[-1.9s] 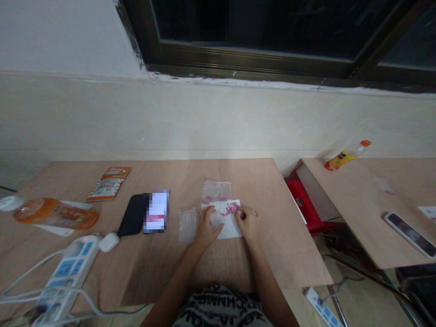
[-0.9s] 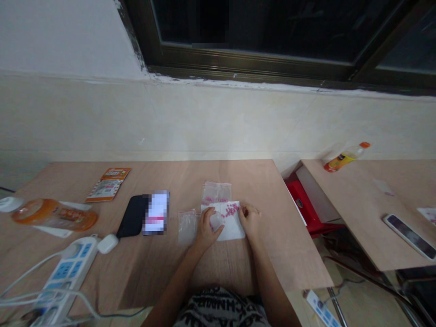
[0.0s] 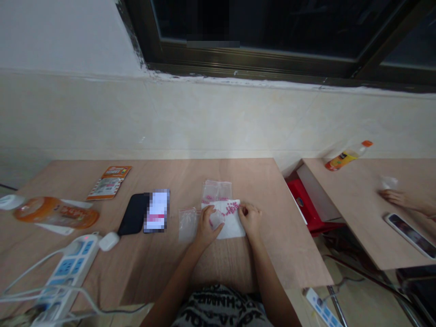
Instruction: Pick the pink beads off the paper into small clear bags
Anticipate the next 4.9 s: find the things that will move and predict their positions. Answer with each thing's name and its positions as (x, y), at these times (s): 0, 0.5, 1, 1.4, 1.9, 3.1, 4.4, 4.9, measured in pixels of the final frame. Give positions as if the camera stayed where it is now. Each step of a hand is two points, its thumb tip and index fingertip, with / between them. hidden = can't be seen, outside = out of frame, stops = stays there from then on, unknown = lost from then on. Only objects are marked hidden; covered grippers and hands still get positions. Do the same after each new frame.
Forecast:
left hand: (221, 223)/(214, 207) (221, 223)/(214, 207) (221, 223)/(214, 207) (221, 223)/(214, 207) (221, 223)/(214, 207) (221, 223)/(214, 207) (213, 217)/(211, 210) (217, 217)/(211, 209)
right hand: (241, 207)/(239, 208) (239, 208)/(238, 209) (229, 212)/(228, 215) (235, 211)/(235, 211) (233, 211)/(232, 213) (234, 214)/(233, 214) (224, 221)/(226, 222) (223, 221)/(223, 221)

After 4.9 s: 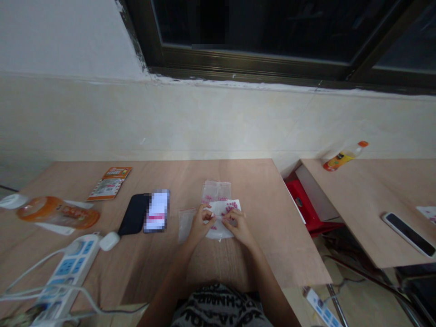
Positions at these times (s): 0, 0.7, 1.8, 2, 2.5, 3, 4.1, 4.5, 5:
small clear zip bag: (217, 220) (217, 216) (223, 187) stops
small clear zip bag: (186, 224) (186, 224) (186, 224) (186, 224) (190, 217) (194, 215) (214, 215) stops
left hand: (216, 217)/(211, 209) (222, 219)/(215, 211) (217, 189)/(213, 175) (198, 195)/(192, 185) (197, 212)/(181, 205) (197, 212)/(188, 197) (218, 219)/(211, 202) stops
right hand: (222, 220)/(223, 221) (221, 219)/(222, 222) (235, 209)/(235, 209) (236, 209)/(235, 210) (238, 209)/(237, 210) (234, 211)/(235, 211) (240, 208)/(237, 207) (239, 208)/(237, 208) (232, 209)/(231, 211)

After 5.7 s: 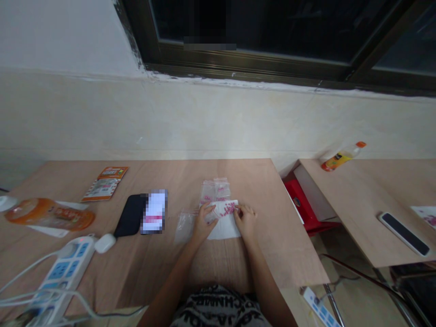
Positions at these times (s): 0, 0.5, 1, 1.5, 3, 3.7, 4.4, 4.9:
right hand: (236, 209)/(235, 208) (236, 209)/(234, 210) (233, 209)/(231, 211) (232, 206)/(231, 206) (227, 209)/(226, 210) (222, 216)/(221, 213) (223, 215)/(221, 214) (222, 211)/(221, 214)

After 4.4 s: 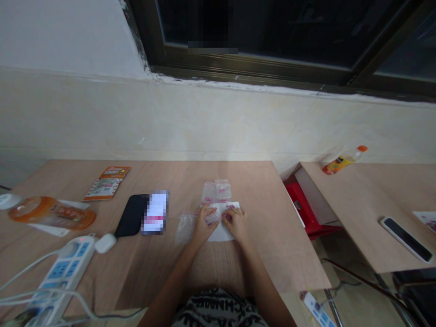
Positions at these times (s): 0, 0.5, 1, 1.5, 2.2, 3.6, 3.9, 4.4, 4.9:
right hand: (224, 217)/(222, 216) (222, 213)/(222, 216) (225, 217)/(224, 216) (224, 219)/(223, 218) (226, 216)/(225, 217) (232, 215)/(233, 216) (232, 219)/(230, 218) (224, 213)/(223, 215) (231, 214)/(230, 215)

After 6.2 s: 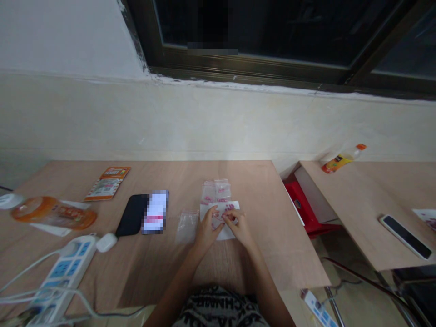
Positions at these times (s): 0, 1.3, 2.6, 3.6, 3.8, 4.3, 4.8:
small clear zip bag: (217, 219) (217, 224) (210, 191) stops
small clear zip bag: (187, 228) (187, 228) (187, 228) (192, 220) (192, 219) (205, 214) (216, 213)
left hand: (222, 223)/(217, 208) (220, 222)/(213, 211) (210, 183)/(204, 175) (197, 219)/(184, 209) (196, 219)/(182, 209) (209, 215)/(199, 201) (221, 217)/(213, 203)
right hand: (224, 216)/(222, 217) (224, 223)/(223, 217) (230, 218)/(231, 208) (234, 211)/(234, 211) stops

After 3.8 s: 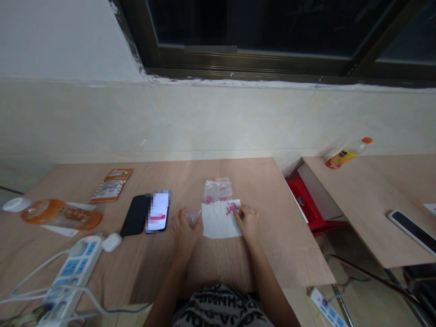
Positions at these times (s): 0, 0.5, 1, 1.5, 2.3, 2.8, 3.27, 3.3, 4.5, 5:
small clear zip bag: (193, 218) (205, 213) (217, 212) stops
left hand: (197, 218)/(184, 208) (210, 214)/(201, 200) (222, 215)/(214, 202) stops

